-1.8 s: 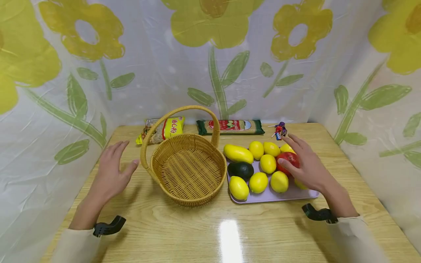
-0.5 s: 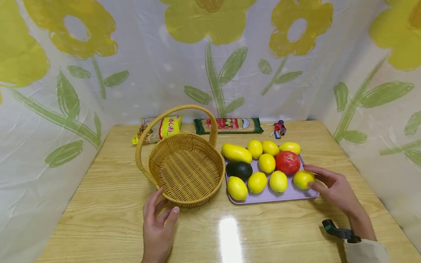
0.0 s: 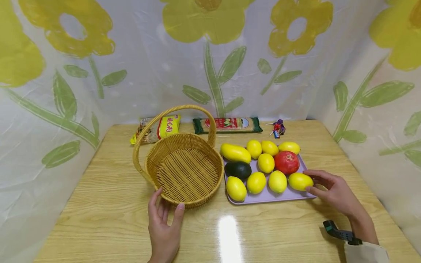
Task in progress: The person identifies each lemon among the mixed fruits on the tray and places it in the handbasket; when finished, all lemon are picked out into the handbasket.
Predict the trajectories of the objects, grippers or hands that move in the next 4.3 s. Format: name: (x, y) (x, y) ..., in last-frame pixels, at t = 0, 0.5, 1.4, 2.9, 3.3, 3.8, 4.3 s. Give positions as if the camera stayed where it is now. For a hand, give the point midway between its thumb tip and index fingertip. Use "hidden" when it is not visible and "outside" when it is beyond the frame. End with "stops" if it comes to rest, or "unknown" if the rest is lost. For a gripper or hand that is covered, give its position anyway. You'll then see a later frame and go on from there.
yellow lemon: (300, 182) (298, 179) (190, 191) (192, 162) stops
yellow lemon: (289, 148) (289, 148) (289, 148) (288, 147) (286, 148) (288, 145) (251, 151)
right hand: (297, 180) (296, 176) (188, 186) (286, 147) (288, 146) (284, 142) (250, 148)

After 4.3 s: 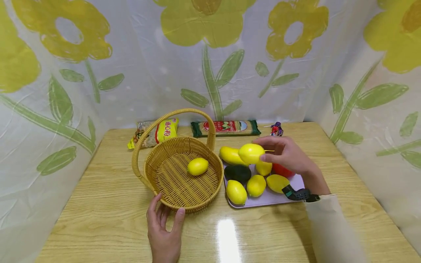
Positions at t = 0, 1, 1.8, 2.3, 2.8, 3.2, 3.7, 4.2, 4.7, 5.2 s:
yellow lemon: (251, 153) (198, 193) stops
yellow lemon: (278, 183) (278, 183) (278, 183) (274, 183) (277, 179) (246, 176) (196, 193) (173, 187) stops
right hand: (250, 150) (229, 178) (289, 179) (274, 183) (274, 178) (245, 173) (193, 189) (223, 163) (268, 139) (262, 148)

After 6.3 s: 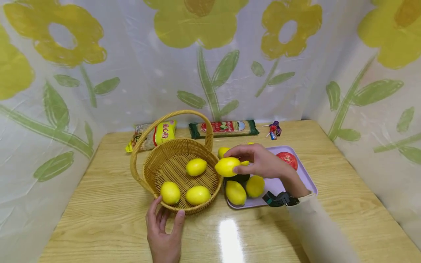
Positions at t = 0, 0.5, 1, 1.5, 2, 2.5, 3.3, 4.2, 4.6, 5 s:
yellow lemon: (228, 167) (190, 196) (179, 181) stops
yellow lemon: (263, 165) (263, 165) (263, 165) (263, 165) (264, 166) (264, 167) (232, 164) (175, 198) stops
right hand: (223, 164) (191, 192) (235, 177) (269, 171) (259, 166) (257, 166) (229, 159) (192, 185) (242, 172) (274, 178)

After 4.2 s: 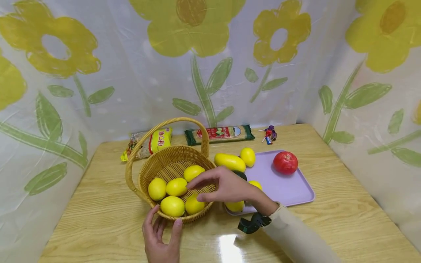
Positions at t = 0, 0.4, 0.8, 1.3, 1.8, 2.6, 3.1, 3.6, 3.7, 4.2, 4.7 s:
yellow lemon: (255, 188) (255, 188) (255, 188) (255, 188) (254, 191) (258, 184) (254, 170) (208, 186) (204, 189) (206, 186) (206, 186)
right hand: (189, 192) (239, 177) (271, 182) (252, 188) (249, 185) (253, 180) (248, 167) (201, 183) (198, 185) (231, 153) (243, 154)

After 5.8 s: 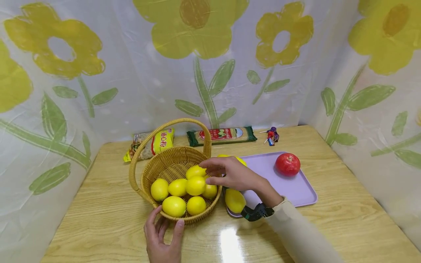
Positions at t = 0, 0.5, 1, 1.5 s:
yellow lemon: (195, 186) (186, 190) stops
right hand: (199, 173) (224, 175) (243, 196) (232, 198)

